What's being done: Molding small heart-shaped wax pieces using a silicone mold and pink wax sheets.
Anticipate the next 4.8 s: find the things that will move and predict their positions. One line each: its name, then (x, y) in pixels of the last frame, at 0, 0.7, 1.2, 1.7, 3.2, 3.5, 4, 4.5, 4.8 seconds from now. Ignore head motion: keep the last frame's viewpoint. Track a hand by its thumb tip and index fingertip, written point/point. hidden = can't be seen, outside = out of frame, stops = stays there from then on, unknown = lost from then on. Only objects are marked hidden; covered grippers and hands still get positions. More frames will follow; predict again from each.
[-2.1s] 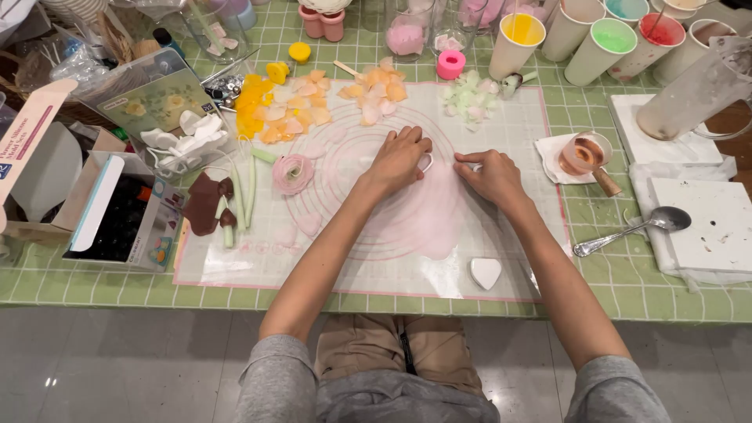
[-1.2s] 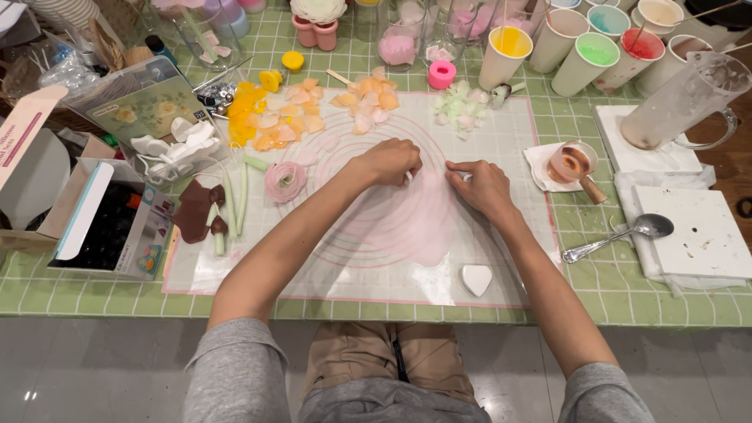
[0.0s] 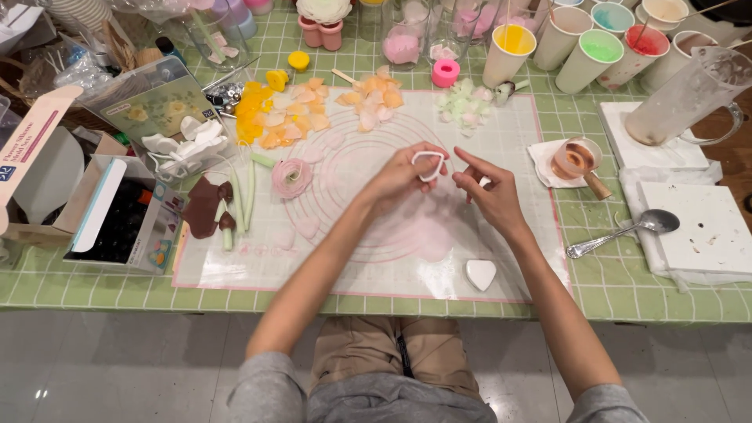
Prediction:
white heart-shaped cutter: (429, 165) (450, 202) (466, 207) (470, 201) hidden hidden (497, 243) stops
white silicone mold half: (481, 274) (481, 274) (481, 274) (481, 274) (481, 274) (481, 274) (489, 271) (496, 216) (490, 218)
white silicone mold half: (484, 181) hidden hidden (529, 239) (469, 234) (477, 232) (521, 218) (499, 227) (494, 226)
pink heart-shaped wax petal: (429, 166) (450, 203) (469, 208) (510, 207) (469, 231) (477, 230) (521, 216) hidden hidden
left hand: (436, 158)/(444, 156) (458, 201)/(457, 193) (472, 205)/(471, 200) (479, 190)/(481, 175) (475, 220)/(462, 218) (482, 215)/(471, 204) (493, 290)/(498, 257) (499, 243)/(506, 187) (489, 240)/(502, 194)
right hand: (455, 177)/(454, 152) (464, 207)/(463, 190) (479, 210)/(470, 203) (524, 208)/(519, 217) (490, 221)/(464, 211) (493, 218)/(471, 207) (538, 217)/(520, 205) (521, 214)/(494, 206) (509, 219)/(488, 208)

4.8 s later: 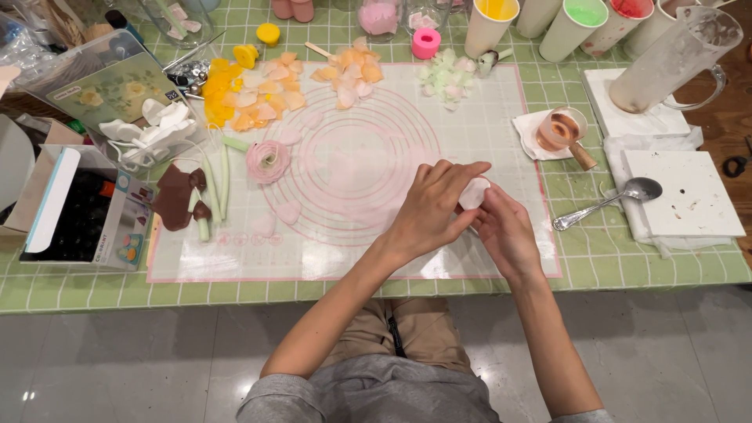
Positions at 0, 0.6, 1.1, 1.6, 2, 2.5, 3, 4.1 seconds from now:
white silicone mold half: (474, 193) (453, 196) (438, 202) (425, 182) (412, 187) (423, 190) (420, 193) (416, 193)
white silicone mold half: (478, 200) (454, 206) (438, 212) (426, 191) (414, 198) (424, 202) (421, 204) (414, 206)
left hand: (473, 215)/(485, 167) (449, 211)/(450, 193) (436, 211)/(437, 203) (420, 197)/(421, 185) (412, 197)/(411, 187) (417, 203)/(420, 189) (416, 206)/(418, 192) (410, 198)/(412, 191)
right hand: (492, 192)/(471, 181) (458, 215)/(461, 188) (444, 216)/(448, 207) (431, 195)/(429, 181) (421, 201)/(416, 181) (434, 198)/(430, 188) (425, 198)/(420, 187) (419, 206)/(417, 188)

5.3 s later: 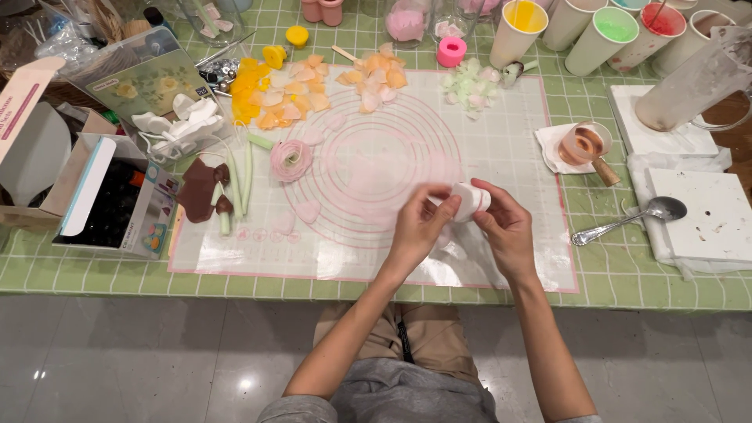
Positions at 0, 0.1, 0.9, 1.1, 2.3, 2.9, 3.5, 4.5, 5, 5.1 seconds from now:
white heart-shaped cutter: (499, 231) (499, 231) (499, 231) (499, 231) (499, 231) (499, 231) (499, 231) (438, 165) stops
white silicone mold half: (463, 201) (468, 200) (471, 247) stops
white silicone mold half: (479, 201) (485, 202) (504, 221) (505, 219) (492, 203) (481, 201) (531, 200) (483, 177) hidden hidden
pink heart-shaped wax petal: hidden hidden (503, 219) (502, 216) (334, 103) (271, 196) (278, 200) stops
left hand: (457, 203)/(452, 192) (467, 208)/(453, 170) (486, 218)/(490, 197) (494, 227)/(496, 202) (322, 102)/(328, 94) (263, 193)/(255, 178) (458, 249)/(454, 227) (438, 181)/(442, 143) (436, 182)/(435, 159) (435, 183)/(434, 161)
right hand: (472, 213)/(475, 182) (479, 212)/(481, 184) (526, 222)/(502, 204) (521, 213)/(505, 207) (503, 211)/(494, 185) (492, 208)/(483, 182) (549, 190)/(533, 177) (457, 180)/(461, 162) (449, 179)/(451, 163) (449, 179)/(450, 161)

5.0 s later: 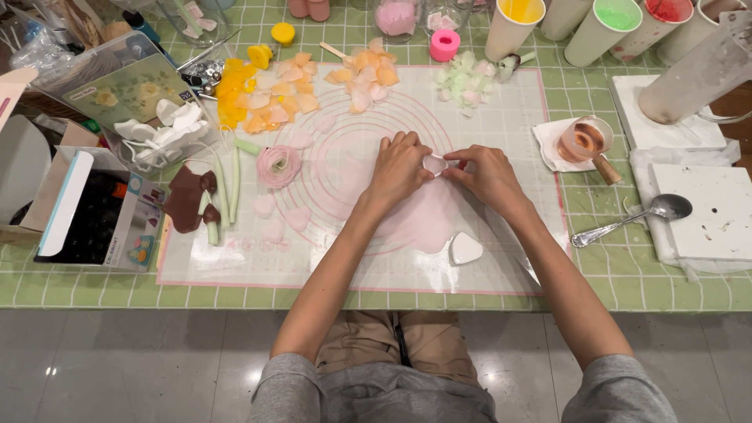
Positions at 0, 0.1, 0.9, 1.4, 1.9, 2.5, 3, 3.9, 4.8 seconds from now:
white heart-shaped cutter: (434, 166) (434, 164) (437, 165) (446, 161) (447, 161) (438, 163) (435, 167) (436, 148) (478, 206)
white silicone mold half: hidden hidden hidden hidden hidden hidden hidden (494, 173) (523, 231)
pink heart-shaped wax petal: hidden hidden hidden hidden hidden hidden hidden (435, 148) (479, 206)
left hand: (432, 179)/(431, 154) (431, 179)/(430, 156) (435, 174)/(428, 156) (433, 170)/(445, 146) (431, 166)/(447, 154) (423, 176)/(439, 160) (425, 170)/(432, 167) (448, 149)/(453, 150) (486, 205)/(491, 199)
right hand: (445, 176)/(446, 158) (445, 175)/(446, 156) (447, 173)/(449, 158) (454, 177)/(459, 148) (454, 196)/(460, 158) (454, 198)/(460, 158) (453, 197)/(460, 158) (461, 178)/(466, 133) (487, 219)/(488, 202)

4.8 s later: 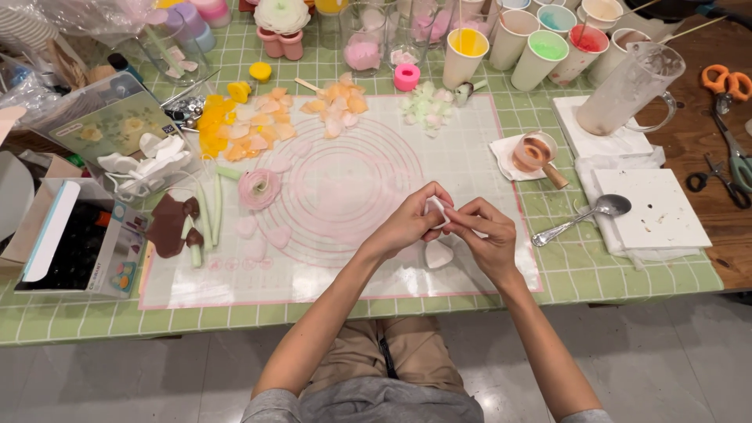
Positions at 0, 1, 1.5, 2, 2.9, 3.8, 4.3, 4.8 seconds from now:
white heart-shaped cutter: (438, 213) (481, 237) (474, 231) (465, 224) stops
white silicone mold half: (438, 254) (438, 254) (438, 254) (438, 254) (438, 254) (460, 219) (453, 221) (439, 238)
white silicone mold half: (479, 233) (527, 233) (477, 224) (439, 233) (494, 211) (469, 226) (454, 232) (438, 249)
pink heart-shaped wax petal: (439, 214) (515, 199) (466, 191) (440, 230) (494, 209) hidden hidden hidden
left hand: (446, 213)/(450, 207) (470, 231)/(486, 221) (459, 194)/(456, 193) (438, 224)/(433, 220) (441, 253)/(443, 228) (459, 240)/(469, 196) (446, 239)/(444, 215) (435, 248)/(435, 236)
right hand: (448, 225)/(447, 209) (530, 206)/(522, 205) (498, 209)/(478, 191) (454, 221)/(434, 210) (515, 205)/(493, 192) (486, 215)/(463, 212) (456, 240)/(459, 213) (444, 250)/(447, 243)

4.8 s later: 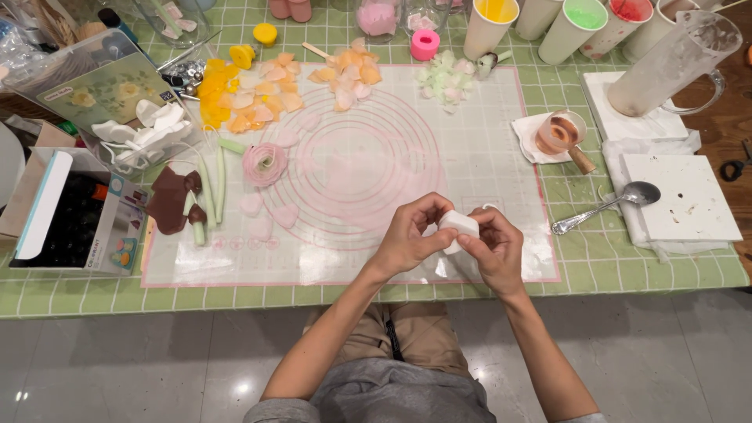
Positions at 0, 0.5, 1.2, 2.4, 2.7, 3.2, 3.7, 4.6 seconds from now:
white silicone mold half: (458, 223) (452, 220) (445, 214) (444, 225) (444, 226) (460, 221) (456, 234) (466, 220)
white silicone mold half: (456, 234) (452, 229) (450, 223) (450, 234) (449, 234) (459, 232) (455, 244) (503, 210)
left hand: (453, 233)/(453, 220) (451, 233)/(452, 216) (448, 227)/(447, 208) (448, 234)/(457, 219) (457, 239)/(462, 228) (461, 250)/(463, 219) (449, 247)/(457, 223) (470, 222)/(461, 209)
right hand: (462, 235)/(466, 228) (456, 233)/(460, 225) (451, 237)/(450, 221) (455, 241)/(459, 241) (458, 245)/(460, 244) (459, 245)/(464, 231) (454, 259)/(463, 224) (525, 214)/(511, 187)

